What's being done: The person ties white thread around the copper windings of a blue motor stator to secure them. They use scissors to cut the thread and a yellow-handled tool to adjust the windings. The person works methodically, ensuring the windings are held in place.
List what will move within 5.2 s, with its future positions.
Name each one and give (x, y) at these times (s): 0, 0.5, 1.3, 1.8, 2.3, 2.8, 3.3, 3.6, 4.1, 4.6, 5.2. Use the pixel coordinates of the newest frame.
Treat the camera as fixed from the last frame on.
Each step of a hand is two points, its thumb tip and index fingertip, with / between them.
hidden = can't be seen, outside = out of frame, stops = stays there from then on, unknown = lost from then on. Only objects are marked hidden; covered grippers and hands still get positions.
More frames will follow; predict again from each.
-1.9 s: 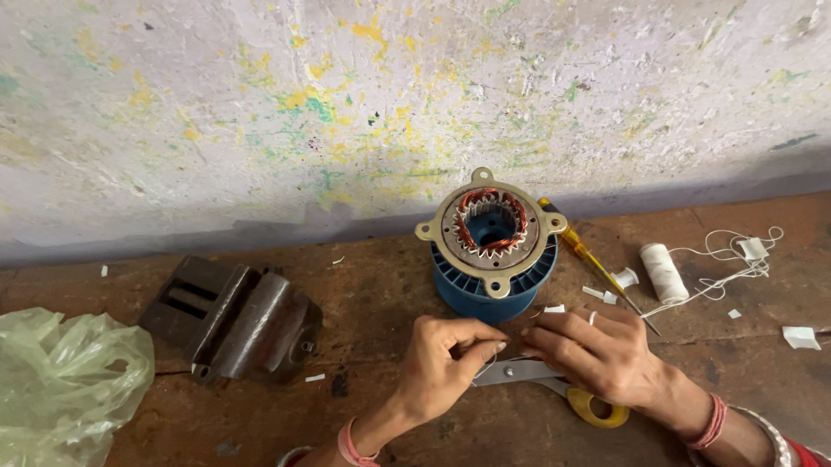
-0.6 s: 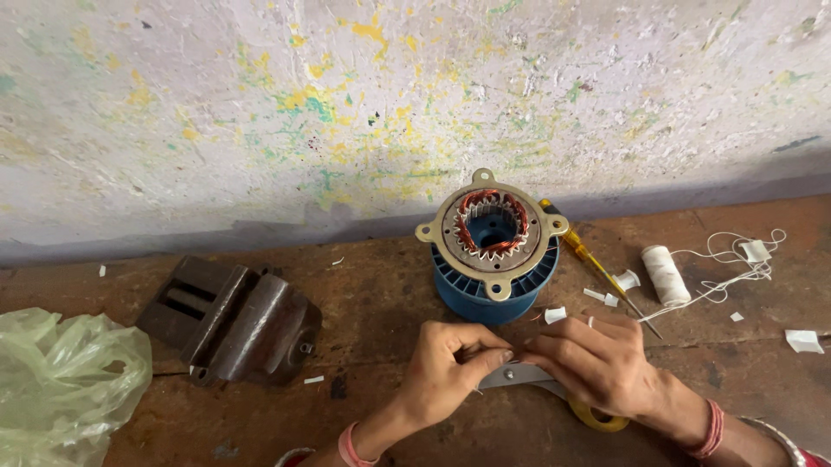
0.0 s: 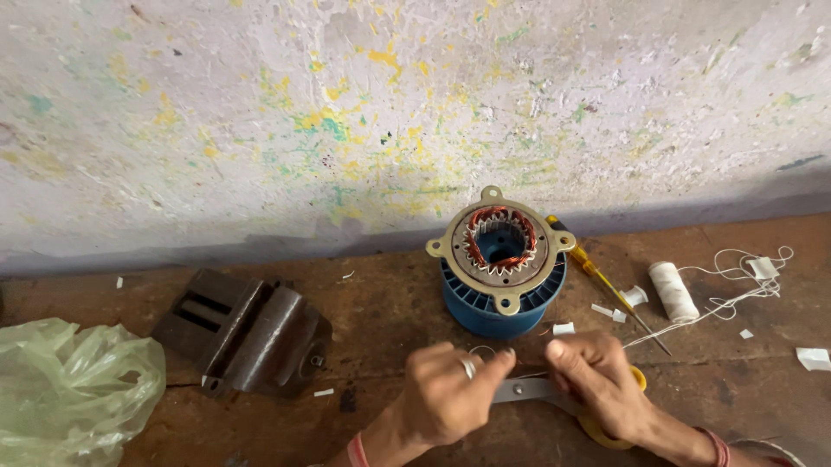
yellow-handled scissors: (543, 389) (543, 389) (543, 389) (543, 389) (543, 389) (543, 389) (543, 389) (562, 380) (599, 362) (648, 336) (665, 330)
length of white thread: (527, 375) (520, 377) (522, 374) (522, 373) (489, 355) (428, 359) (421, 358) (422, 359) (418, 347) (428, 335) (440, 329)
twisted copper wire needle: (510, 350) (515, 359) (526, 344) (515, 363) (439, 300) (324, 257) (334, 246) (332, 247) (300, 242) (296, 244) (273, 248)
left hand: (497, 367)/(503, 356) (506, 365)/(510, 365) (502, 371)/(508, 362) (514, 367)/(520, 369) (437, 316)/(453, 320) (336, 280)/(357, 276) (340, 267)/(350, 261) (337, 265)/(347, 260) (307, 259)/(315, 254) (306, 262)/(313, 256) (285, 264)/(293, 255)
right hand: (550, 350)/(561, 384) (541, 371)/(544, 351) (545, 361)/(552, 366) (512, 418)/(495, 352) (532, 370)/(523, 358) (531, 387)/(521, 354) (542, 403)/(517, 362) (578, 386)/(532, 348) (568, 379)/(557, 337) (648, 357)/(624, 332) (670, 358)/(632, 321)

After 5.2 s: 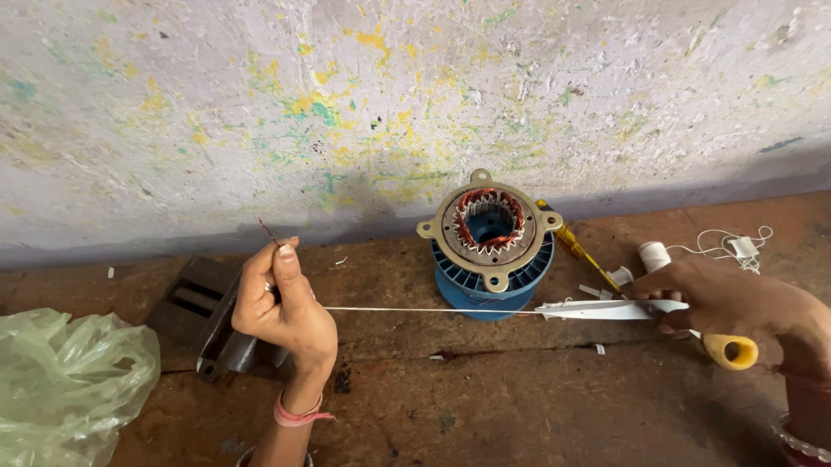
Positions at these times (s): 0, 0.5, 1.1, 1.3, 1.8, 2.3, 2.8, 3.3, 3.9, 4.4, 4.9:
yellow-handled scissors: (654, 310) (622, 336) (589, 329) (592, 332) (612, 330) (620, 366) stops
length of white thread: (435, 310) (459, 341) (469, 325) (467, 350) (457, 318) (503, 331) (521, 335) (560, 272) (561, 302) (517, 328) (609, 251)
twisted copper wire needle: (270, 233) hidden hidden hidden (427, 265) hidden hidden hidden hidden hidden hidden
white thread spool: (656, 258) (656, 258) (656, 258) (656, 258) (656, 258) (656, 258) (656, 258) (656, 258) (656, 258) (656, 258) (637, 272)
small white insulation paper piece: (743, 246) (743, 246) (743, 246) (743, 246) (743, 246) (743, 246) (743, 246) (743, 246) (743, 246) (743, 246) (547, 316)
left hand: (282, 249)/(290, 240) (404, 286)/(413, 285) (463, 301)/(473, 315) (457, 301)/(467, 311) (429, 282)/(440, 291) (437, 286)/(447, 292) (497, 336)/(504, 343) (501, 333)/(507, 340) (461, 310)/(462, 310) (499, 347)/(495, 335) (457, 309)/(462, 308)
right hand: (659, 337)/(623, 303) (612, 356)/(604, 344) (572, 353)/(556, 326) (582, 360)/(567, 339) (599, 356)/(589, 339) (612, 392)/(591, 375) (541, 350)/(522, 324) (707, 171)/(688, 193) (749, 179)/(759, 215) (544, 326)/(532, 323) outside/(829, 175)

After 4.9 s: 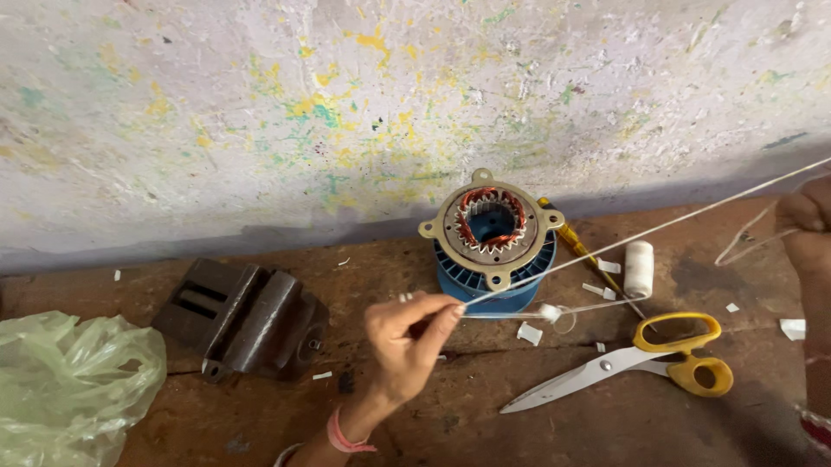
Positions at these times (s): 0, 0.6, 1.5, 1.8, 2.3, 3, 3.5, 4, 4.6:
length of white thread: (610, 248) (515, 334) (640, 287) (614, 290) (590, 272) (523, 376) (531, 377) (562, 359) (559, 360)
twisted copper wire needle: hidden hidden hidden hidden hidden hidden (547, 231) (541, 231) (531, 256)
white thread spool: (639, 269) (696, 281) stops
small white insulation paper piece: (549, 313) (525, 335) (496, 341) stops
left hand: (459, 306)/(464, 306) (491, 336)/(491, 328) (489, 332)/(489, 309) (521, 370)/(517, 305) (505, 343)/(512, 339) (437, 356)/(431, 344) (483, 254)/(483, 222) (495, 250)/(499, 233) (493, 256)/(503, 232)
right hand: outside (525, 349)/(515, 313) (632, 244)/(622, 251) (539, 350)/(523, 339) (685, 209)/(677, 206) (602, 315)/(593, 315) (570, 241)/(566, 229) (564, 228)/(572, 223) (554, 269)/(567, 263)

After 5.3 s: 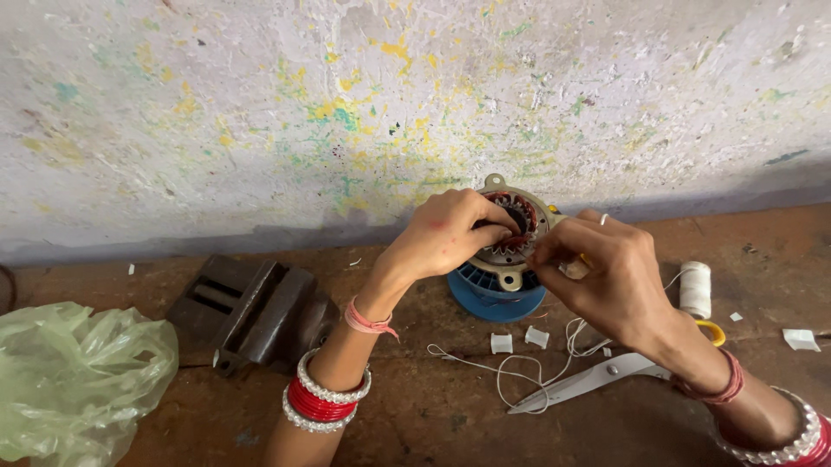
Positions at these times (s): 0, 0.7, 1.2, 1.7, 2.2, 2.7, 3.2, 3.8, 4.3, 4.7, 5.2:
length of white thread: (565, 363) (566, 360) (569, 358) (573, 352) (577, 341) (577, 333) (568, 321) (556, 295) (546, 269) (566, 305) (550, 328)
twisted copper wire needle: (522, 256) (513, 243) hidden hidden hidden hidden (584, 108) (529, 139) (516, 150) (531, 127) (529, 122)
left hand: (507, 236)/(514, 231) (502, 235)/(509, 231) (503, 228)/(500, 227) (495, 191)/(487, 190) (505, 177)/(498, 177) (486, 195)/(486, 154) (516, 211)/(511, 190) (580, 312)/(550, 271) (548, 279)/(562, 285) (627, 409)/(602, 416) (606, 459)/(581, 440)
right hand: (545, 263)/(543, 258) (531, 254)/(529, 240) (545, 267)/(544, 245) (541, 251)/(532, 225) (520, 225)/(512, 208) (506, 183)/(507, 179) (567, 120)/(561, 140) (523, 162)/(519, 176) (515, 175)/(509, 189) (523, 151)/(518, 162) (522, 148)/(518, 160)

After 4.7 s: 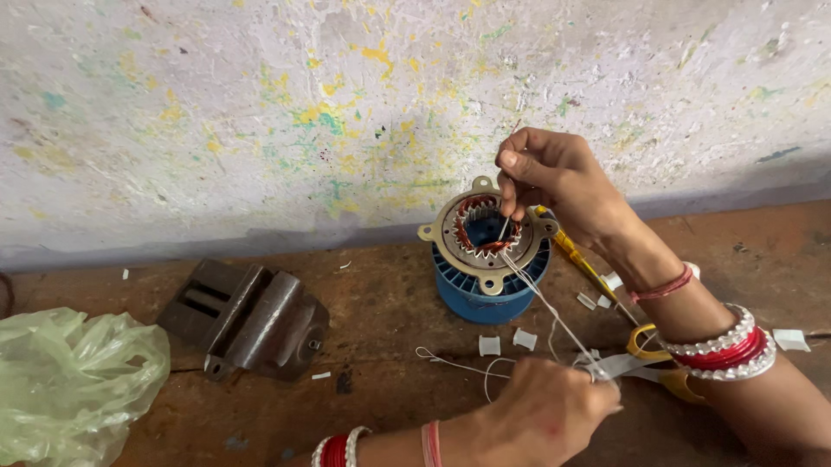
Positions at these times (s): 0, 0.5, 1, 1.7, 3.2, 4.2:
length of white thread: (549, 309) (532, 332) (533, 328) (533, 320) (520, 317) (517, 312)
twisted copper wire needle: (514, 132) (512, 127) (494, 141) (625, 50) (501, 170) (437, 139)
left hand: (610, 413)/(586, 420) (588, 463)/(564, 444) (535, 313)/(553, 321) (501, 305)/(475, 292) (505, 201)/(507, 160) (465, 152)/(479, 164)
right hand: (506, 156)/(502, 167) (505, 153)/(502, 164) (495, 165)/(491, 177) (602, 76)/(593, 92) (513, 182)/(506, 178) (506, 288)/(532, 273)

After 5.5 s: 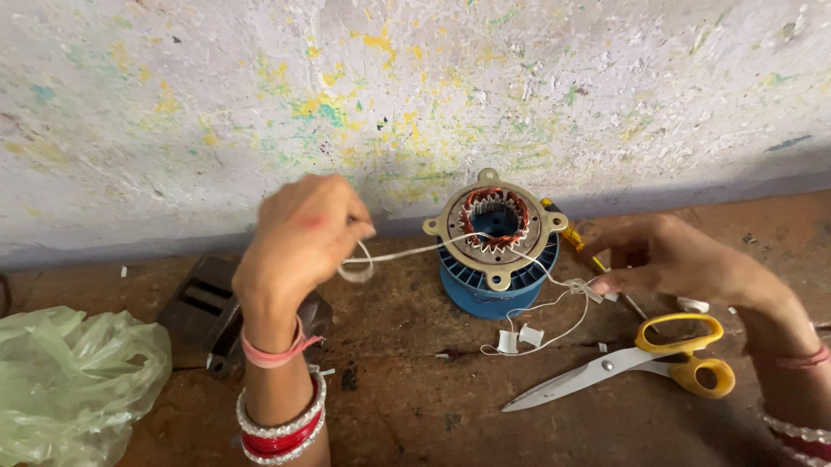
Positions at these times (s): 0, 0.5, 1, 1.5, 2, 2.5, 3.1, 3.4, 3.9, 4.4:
length of white thread: (474, 239) (485, 237) (518, 255) (426, 223) (516, 259) (484, 235) (466, 199) (452, 204) (456, 214) (446, 199)
left hand: (370, 227)/(358, 225) (436, 283)/(416, 249) (473, 239)/(460, 235) (305, 145)/(298, 158) (477, 247)/(476, 224) (482, 232)/(474, 220) (432, 152)/(435, 167) (420, 154)/(421, 167) (431, 162)/(430, 168) (390, 152)/(386, 150)
right hand: (581, 290)/(562, 254) (543, 307)/(539, 294) (542, 310)/(548, 316) (552, 310)/(550, 314) (555, 308)/(567, 316) (558, 309)/(555, 311) (574, 336)/(571, 338) (580, 299)/(582, 297) (536, 294)/(531, 284) (603, 311)/(609, 312)

